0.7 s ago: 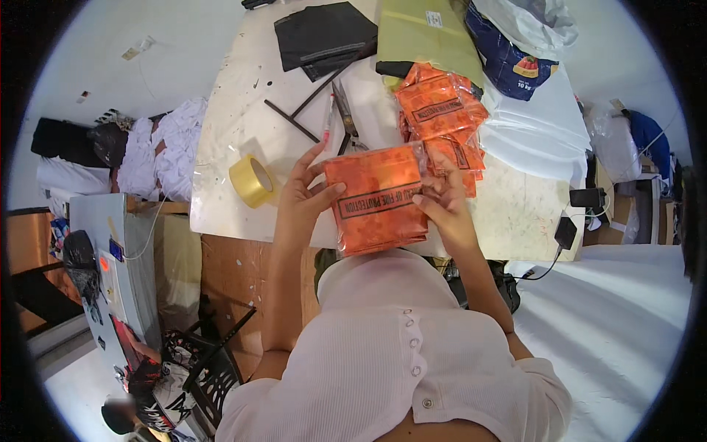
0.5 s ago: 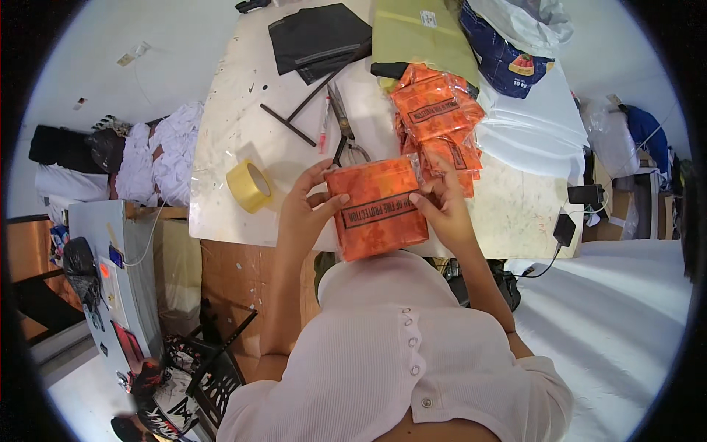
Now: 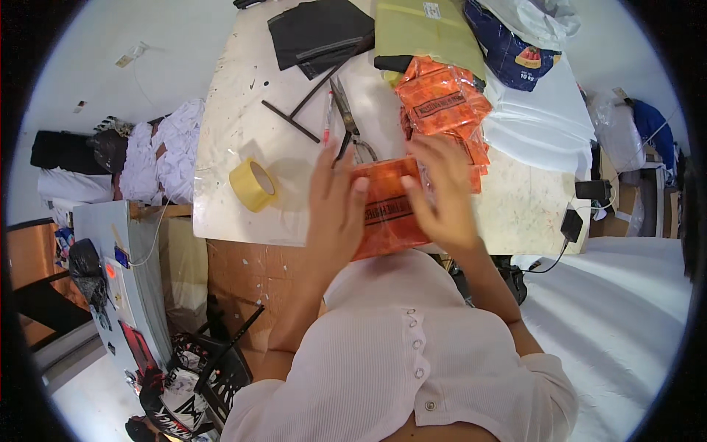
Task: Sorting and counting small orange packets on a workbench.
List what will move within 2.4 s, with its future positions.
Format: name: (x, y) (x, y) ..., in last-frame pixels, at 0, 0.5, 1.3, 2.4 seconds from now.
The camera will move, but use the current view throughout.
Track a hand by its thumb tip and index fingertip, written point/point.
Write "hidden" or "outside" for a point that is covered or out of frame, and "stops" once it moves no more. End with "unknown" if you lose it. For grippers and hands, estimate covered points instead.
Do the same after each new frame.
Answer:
stack of orange packets in clear plastic: (383, 208) (386, 215) (391, 227) (391, 227)
single orange packet in clear plastic: (443, 102) (443, 102) (431, 106) (380, 139)
left hand: (363, 182)/(347, 151) (373, 188)/(360, 157) (396, 220)/(398, 191) (330, 171)/(324, 151)
right hand: (412, 178)/(415, 142) (376, 188)/(374, 155) (443, 97)/(459, 95) (428, 156)/(412, 130)

